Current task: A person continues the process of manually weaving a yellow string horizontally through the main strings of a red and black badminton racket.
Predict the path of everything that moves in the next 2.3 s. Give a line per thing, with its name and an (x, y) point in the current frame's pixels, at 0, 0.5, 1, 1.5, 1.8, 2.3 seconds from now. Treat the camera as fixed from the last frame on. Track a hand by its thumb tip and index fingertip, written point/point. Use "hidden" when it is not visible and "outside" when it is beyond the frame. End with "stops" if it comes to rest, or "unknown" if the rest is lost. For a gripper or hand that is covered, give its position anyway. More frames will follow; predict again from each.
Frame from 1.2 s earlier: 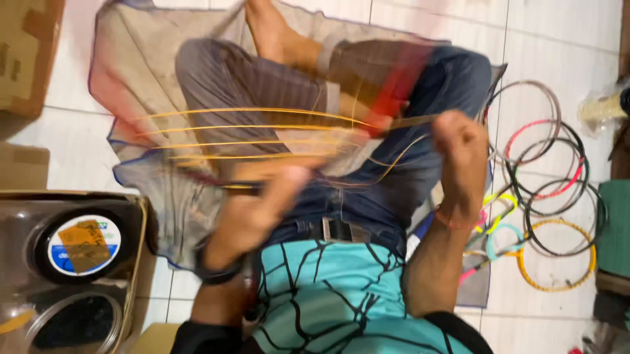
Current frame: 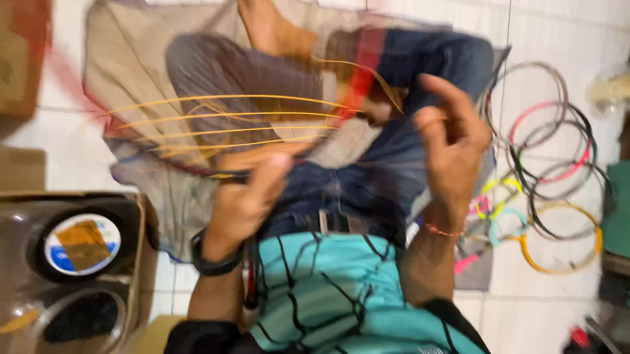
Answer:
red and black badminton racket: (222, 54) (172, 73) (231, 55) (210, 69) (282, 65) (333, 60)
yellow racket string: (251, 113) (256, 118) (263, 118) (258, 124) (282, 130) (313, 130)
left hand: (255, 165)/(276, 152) (213, 162)/(241, 152) (232, 161)/(263, 155) (227, 159)/(253, 147) (314, 163)/(327, 158) (350, 167)/(347, 155)
right hand: (423, 127)/(425, 117) (435, 129)/(433, 142) (428, 124)/(425, 117) (425, 126)/(420, 138) (409, 132)/(403, 141) (397, 133)/(380, 139)

